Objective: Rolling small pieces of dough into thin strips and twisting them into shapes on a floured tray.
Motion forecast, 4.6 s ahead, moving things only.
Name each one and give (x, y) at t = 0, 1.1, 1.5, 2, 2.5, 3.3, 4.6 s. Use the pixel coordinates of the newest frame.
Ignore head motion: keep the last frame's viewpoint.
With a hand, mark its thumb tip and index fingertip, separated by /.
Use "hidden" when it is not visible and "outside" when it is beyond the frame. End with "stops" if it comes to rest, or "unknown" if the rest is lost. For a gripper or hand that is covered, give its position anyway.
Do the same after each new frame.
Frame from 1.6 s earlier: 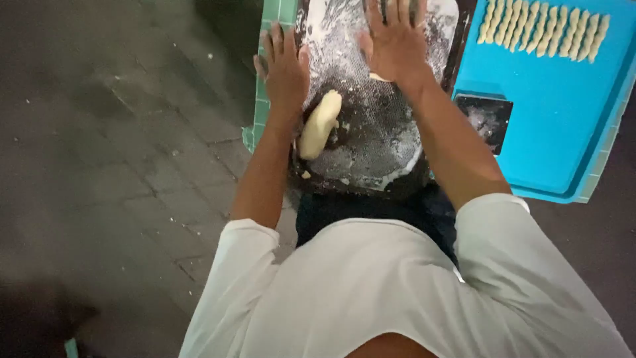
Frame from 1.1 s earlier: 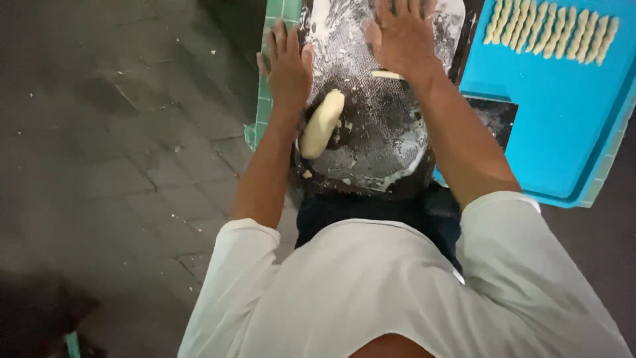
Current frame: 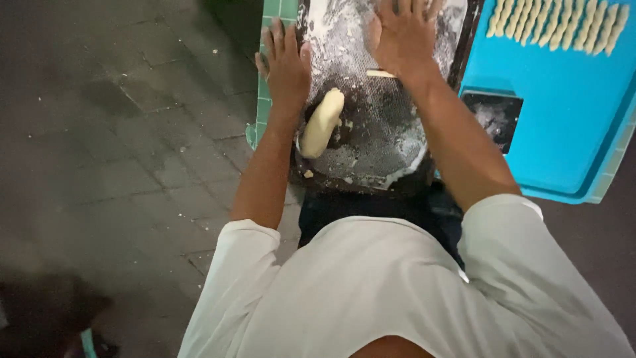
thin dough strip: (384, 74) (380, 66) (386, 81) (394, 102) (395, 88) (369, 57) (391, 60)
right hand: (373, 16)/outside (369, 16)/outside (351, 69)/(364, 26) (351, 131)/(378, 89) (352, 112)/(381, 66) (362, 32)/outside (406, 29)/outside

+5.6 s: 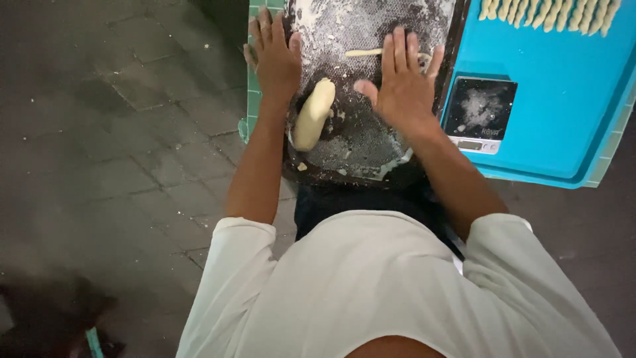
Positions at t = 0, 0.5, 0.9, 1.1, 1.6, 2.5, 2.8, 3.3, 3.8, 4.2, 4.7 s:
thin dough strip: (380, 52) (384, 54) (374, 52) (373, 51) (378, 51) (392, 56) (375, 64) (384, 58) (391, 56) (373, 54) (371, 53)
left hand: (295, 36)/(280, 14) (296, 38)/(281, 14) (336, 65)/(329, 35) (367, 75)/(354, 44) (341, 60)/(336, 31) (307, 50)/(309, 25) (343, 84)/(345, 66) (339, 78)/(348, 61) (364, 77)/(358, 41) (277, 79)/(270, 55) (342, 126)/(340, 107)
right hand: (356, 80)/(389, 35) (350, 82)/(379, 37) (362, 92)/(391, 42) (355, 91)/(379, 43) (361, 82)/(390, 35) (336, 92)/(358, 41) (364, 106)/(393, 63) (377, 104)/(406, 60) (425, 65)/(434, 32) (412, 48)/(410, 63) (390, 106)/(381, 97)

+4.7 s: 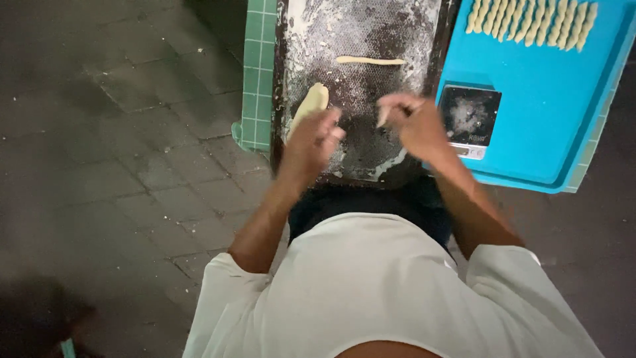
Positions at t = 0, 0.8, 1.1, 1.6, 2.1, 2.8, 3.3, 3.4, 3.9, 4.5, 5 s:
thin dough strip: (371, 61) (371, 61) (369, 64) (373, 62) (394, 88) (395, 91) (396, 88) (398, 87) (404, 97) (411, 114) (436, 114)
left hand: (341, 131)/(339, 113) (322, 140)/(310, 124) (309, 142)/(300, 111) (315, 117)/(316, 97) (379, 99)/(381, 72) (379, 96)/(382, 76) (383, 103)/(386, 89) (385, 101)/(386, 85) (388, 108)/(383, 84) (395, 114)/(392, 92) (418, 116)/(417, 92)
right hand: (388, 113)/(379, 104) (387, 106)/(384, 101) (387, 77)/(387, 73) (382, 62)/(378, 56) (409, 77)/(404, 74) (410, 79)/(405, 71) (409, 77)/(405, 70) (412, 78)/(406, 70) (411, 104)/(410, 97) (421, 123)/(423, 115) (453, 107)/(452, 106)

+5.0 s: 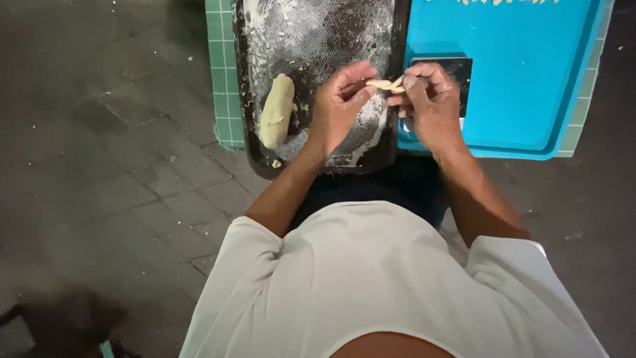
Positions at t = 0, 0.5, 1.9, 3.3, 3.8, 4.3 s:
thin dough strip: (387, 86) (403, 91) (496, 81) outside (558, 2) outside
left hand: (373, 90)/(370, 65) (385, 91)/(387, 79) (472, 79)/(471, 70) (567, 11)/(562, 7) (558, 13)/(550, 5) (550, 13)/(554, 6)
right hand: (408, 76)/(408, 76) (416, 94)/(415, 87) (524, 78)/(514, 75) unknown

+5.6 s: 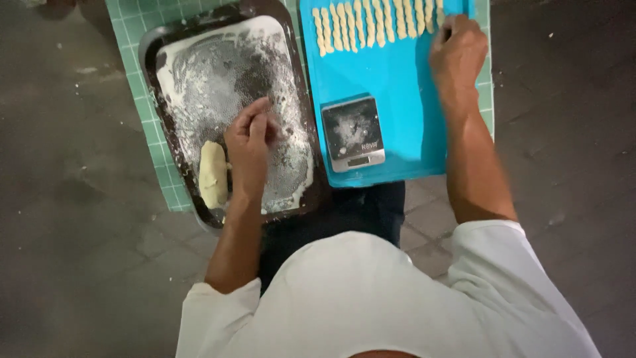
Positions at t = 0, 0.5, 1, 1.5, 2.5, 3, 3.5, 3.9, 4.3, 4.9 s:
small dough piece: hidden hidden hidden hidden (236, 173) (281, 182) (332, 163) (346, 150) (340, 151) (280, 176)
large dough log: (213, 174) (213, 174) (213, 174) (215, 184) (226, 171) (219, 193) stops
left hand: (261, 114)/(271, 102) (218, 140)/(225, 126) (295, 165)/(296, 153) (236, 190)/(208, 176) (242, 180)/(215, 169) (279, 188)/(268, 166) (310, 177)/(303, 150) (230, 174)/(236, 152) (264, 181)/(270, 168) (280, 172)/(281, 161)
right hand: (451, 30)/(447, 39) (449, 64)/(445, 57) (303, 160)/(305, 149) (236, 171)/(229, 171) (234, 177)/(237, 178) (286, 180)/(285, 170) (336, 167)/(338, 156) (384, 144)/(382, 138) (337, 155)/(336, 149) (279, 184)/(280, 174)

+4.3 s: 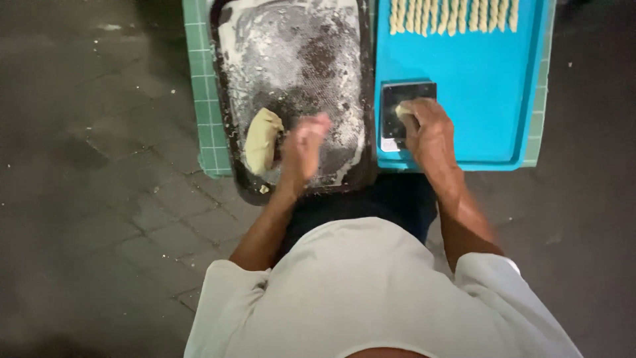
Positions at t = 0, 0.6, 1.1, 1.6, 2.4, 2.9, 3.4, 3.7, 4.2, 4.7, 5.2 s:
small dough piece: (403, 110) (340, 122) (373, 128) (376, 127) (373, 120) (354, 121) (370, 123) (346, 109) (310, 87) hidden hidden
left hand: (320, 126)/(328, 115) (337, 121)/(339, 111) (364, 130)/(371, 134) (371, 122)/(372, 120) (367, 124)/(370, 117) (351, 128)/(346, 113) (229, 84)/(201, 67) (225, 70)/(221, 65) (226, 59)/(210, 42) (227, 61)/(214, 46) (227, 60)/(214, 45)
right hand: (397, 116)/(399, 108) (341, 128)/(345, 116) (369, 134)/(373, 119) (374, 134)/(384, 127) (372, 131)/(379, 120) (363, 120)/(360, 110) (367, 120)/(365, 125) (347, 124)/(343, 117) (276, 56)/(277, 17) (273, 87)/(270, 49) (267, 102)/(267, 65)

